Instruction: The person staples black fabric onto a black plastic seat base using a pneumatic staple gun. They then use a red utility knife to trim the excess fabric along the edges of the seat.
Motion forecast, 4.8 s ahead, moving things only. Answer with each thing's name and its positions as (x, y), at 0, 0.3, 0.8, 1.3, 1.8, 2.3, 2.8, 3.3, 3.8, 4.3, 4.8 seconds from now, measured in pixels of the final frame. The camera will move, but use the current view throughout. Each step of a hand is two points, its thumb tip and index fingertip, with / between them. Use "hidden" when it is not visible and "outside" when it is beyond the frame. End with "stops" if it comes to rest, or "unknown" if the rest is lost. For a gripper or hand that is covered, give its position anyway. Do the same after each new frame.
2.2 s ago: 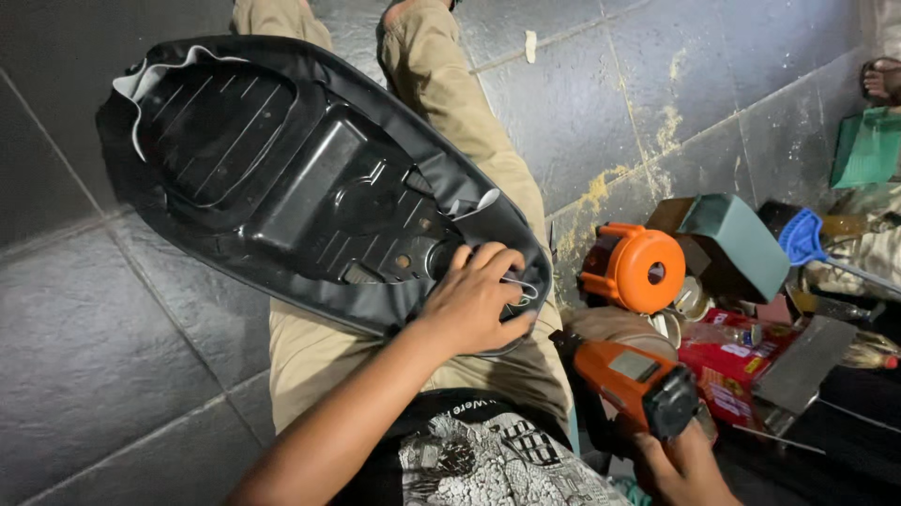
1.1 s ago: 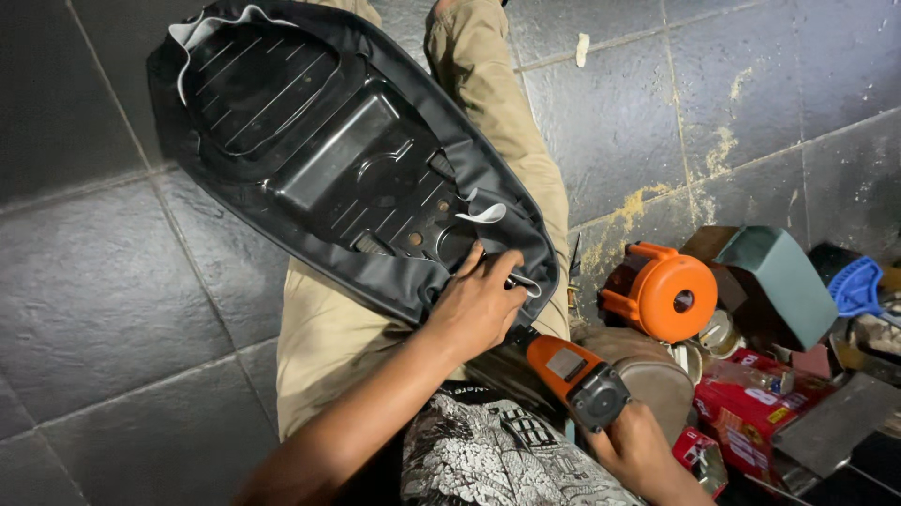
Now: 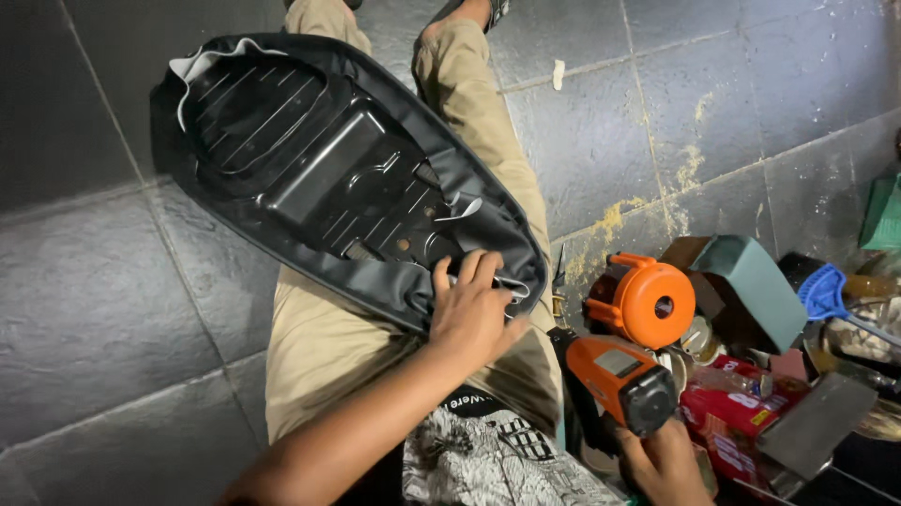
black motorcycle seat with cover: (345, 180) (353, 183) (371, 182) (411, 174) (430, 166) (395, 177) (369, 176) (340, 159) (377, 179) (404, 171) (404, 173)
orange pneumatic staple gun: (622, 384) (615, 369) (659, 400) stops
yellow-handled pliers: (559, 288) (559, 288) (559, 288) (559, 288) (559, 288) (559, 288) (559, 288) (559, 288) (559, 288) (573, 287) (590, 286)
orange-handled scissors: hidden hidden hidden hidden (558, 261) (610, 291) (550, 331) (532, 324) (584, 288) (568, 286) (568, 291)
left hand: (532, 327)/(510, 314) (513, 326)/(506, 336) (522, 329)/(511, 320) (515, 320)/(551, 294) (524, 314)/(565, 295) (531, 329)/(538, 314) (509, 343)/(528, 334) (480, 349)/(504, 328) (500, 360)/(513, 331) (521, 347)/(526, 323) (520, 349)/(526, 326)
right hand: (625, 432)/(622, 428) (619, 420)/(614, 408) (640, 425)/(674, 405) (607, 318)/(613, 303) (569, 270)/(585, 247) (624, 335)/(619, 289) (585, 365)/(544, 329) (553, 369)/(528, 333) (581, 305)/(591, 286) (544, 297)/(539, 277) (598, 312)/(602, 326)

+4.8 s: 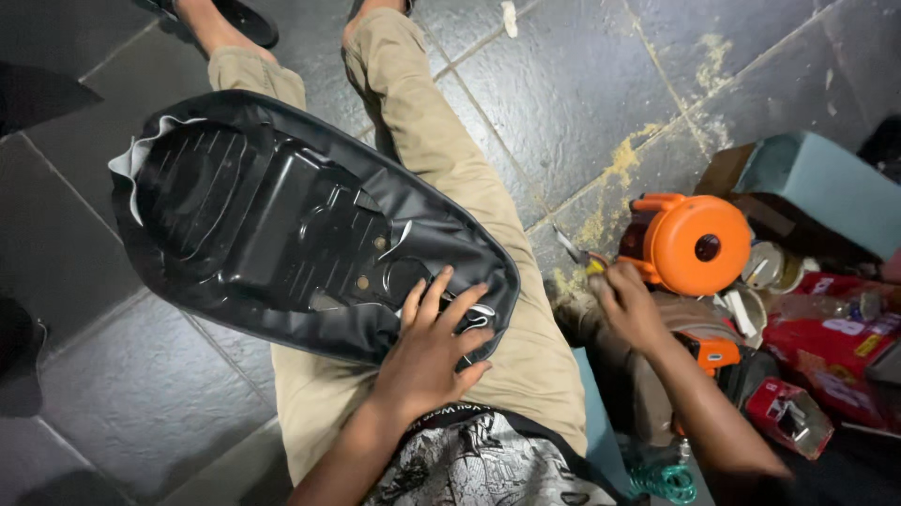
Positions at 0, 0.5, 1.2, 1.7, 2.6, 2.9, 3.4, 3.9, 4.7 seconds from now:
black motorcycle seat with cover: (310, 232) (297, 258) (306, 261) (310, 252) (299, 237) (286, 234) (268, 231) (256, 228) (258, 229)
orange pneumatic staple gun: (712, 360) (712, 360) (712, 360) (712, 360) (700, 366) (701, 362) (650, 327) (564, 343) (592, 342)
yellow-handled pliers: (586, 260) (544, 320) (552, 242) (545, 233) stops
left hand: (489, 374)/(490, 348) (469, 358)/(464, 353) (498, 362)/(476, 341) (503, 325)/(482, 321) (454, 319)/(461, 312) (453, 318)/(460, 312) (448, 326)/(452, 314) (446, 324)/(449, 314) (444, 334)/(448, 320)
right hand: (596, 291)/(606, 303) (554, 361)/(568, 356) (549, 271)/(566, 250) (508, 271)/(491, 242) (667, 353)/(698, 335) (674, 398)/(740, 369) (656, 383)/(653, 410) (567, 395)/(595, 408) (604, 391)/(623, 408)

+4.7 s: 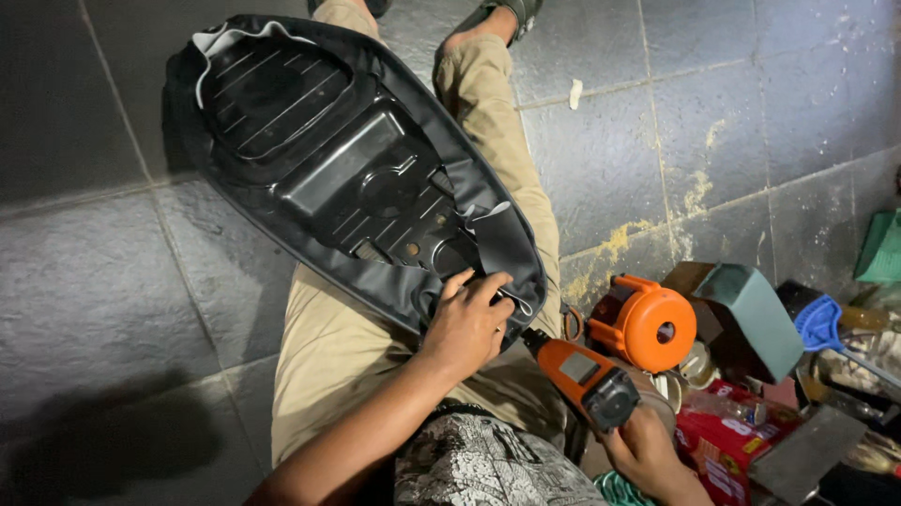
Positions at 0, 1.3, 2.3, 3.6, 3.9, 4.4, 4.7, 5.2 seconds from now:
black motorcycle seat with cover: (362, 176) (367, 182) (403, 202) (421, 280) (474, 240) (470, 248) (474, 253) (476, 275)
orange pneumatic staple gun: (586, 382) (598, 373) hidden (657, 449) stops
left hand: (499, 332)/(509, 320) (504, 321)/(509, 317) (173, 116)/(177, 142) (287, 275)/(300, 278) (400, 313)/(357, 257) (434, 368)/(389, 324) (497, 438)/(497, 409) (497, 424)/(490, 418)
right hand: (606, 423)/(615, 443) (618, 416)/(614, 416) (593, 348)/(632, 324) (514, 347)/(488, 305) (553, 254)/(560, 220) (539, 298)/(552, 264) (531, 322)/(533, 297) (523, 327)/(537, 287)

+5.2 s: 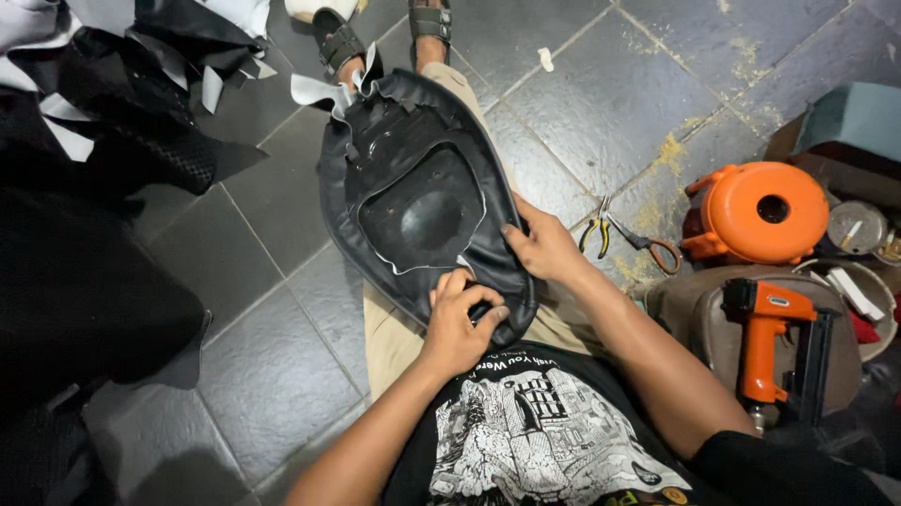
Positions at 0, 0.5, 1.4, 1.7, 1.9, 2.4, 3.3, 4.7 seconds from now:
black motorcycle seat with cover: (427, 204) (425, 197) (416, 168) (415, 171) (410, 172) (409, 161) (410, 175) (406, 183)
orange pneumatic staple gun: (776, 335) (776, 335) (776, 335) (764, 313) (767, 308) (639, 310) (619, 314) (647, 325)
left hand: (508, 319)/(500, 316) (524, 278)/(519, 276) (536, 261)/(527, 263) (535, 269)/(525, 267) (533, 264)/(525, 262) (533, 256)/(533, 255) (529, 263)/(527, 263) (516, 271)/(523, 269)
right hand: (503, 234)/(499, 197) (501, 210)/(496, 173) (641, 247)/(643, 217) (712, 359)/(793, 315) (744, 362)/(806, 303) (670, 366)/(677, 389) (650, 362)/(655, 359) (685, 375)/(716, 385)

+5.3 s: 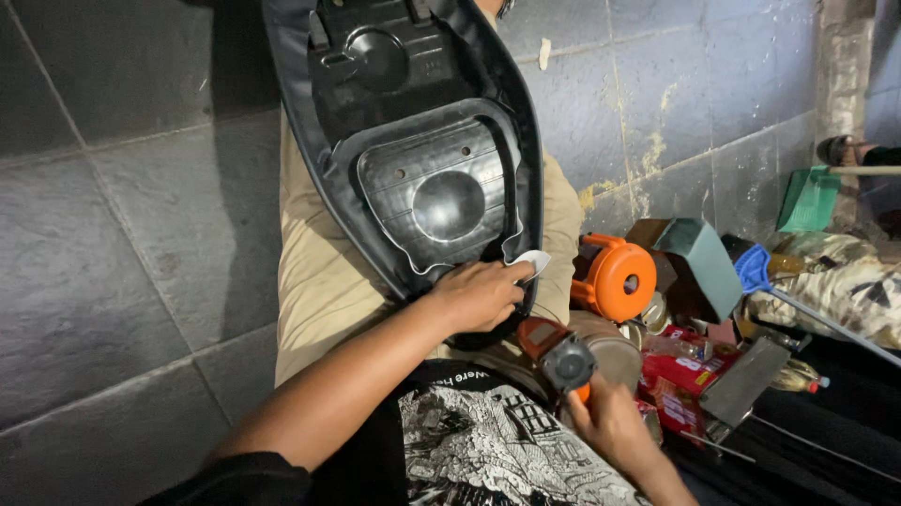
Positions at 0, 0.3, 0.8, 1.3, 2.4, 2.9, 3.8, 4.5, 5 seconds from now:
black motorcycle seat with cover: (414, 148) (411, 148) (426, 152) (435, 155) (485, 146) (503, 138) (481, 129) (488, 132) (496, 140)
orange pneumatic staple gun: (560, 358) (579, 358) (633, 397) (619, 373) (625, 382) stops
orange-handled scissors: (574, 286) (574, 286) (574, 286) (574, 286) (559, 268) (596, 250) (650, 354) (580, 318) (583, 312)
left hand: (512, 320)/(512, 321) (516, 316)/(518, 312) (505, 338)/(521, 320) (501, 371)/(488, 341) (540, 332)/(524, 323) (569, 321)/(555, 311) (538, 336)/(560, 308) (539, 332)/(558, 303) (540, 329)/(546, 304)
right hand: (567, 401)/(584, 415) (584, 405)/(600, 418) (615, 425)/(623, 423) (595, 393)/(635, 381) (560, 273)/(565, 261) (585, 262)/(586, 261) (612, 335)/(616, 340) (572, 317)/(570, 336) (565, 303)/(567, 335)

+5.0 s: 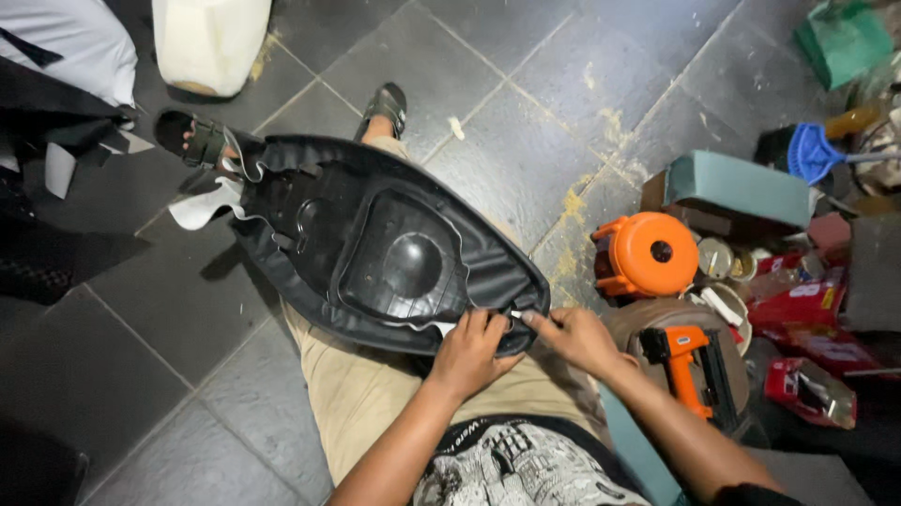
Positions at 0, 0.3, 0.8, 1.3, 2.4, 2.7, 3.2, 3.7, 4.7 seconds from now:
orange pneumatic staple gun: (687, 363) (687, 363) (687, 363) (687, 363) (687, 363) (687, 363) (687, 363) (687, 363) (655, 366)
yellow-handled pliers: (528, 279) (528, 279) (528, 279) (524, 266) (564, 338) (562, 339) (560, 288) hidden hidden
orange-handled scissors: (549, 325) (583, 360) (574, 283) (566, 279) (566, 279) (566, 279) (566, 279) hidden hidden
left hand: (517, 361)/(502, 339) (520, 365)/(503, 338) (526, 372)/(516, 344) (531, 368)/(519, 339) (522, 376)/(509, 341) (519, 382)/(508, 346) (521, 356)/(510, 349) (509, 344)/(499, 343) (507, 326)/(501, 329)
right hand: (533, 325)/(556, 351) (560, 307)/(576, 346) (570, 294)/(578, 294) (517, 275)/(536, 276) (576, 368)/(595, 356) (581, 361)/(608, 372) (547, 290)/(559, 302) (549, 301)/(544, 274) (665, 415)/(675, 412)

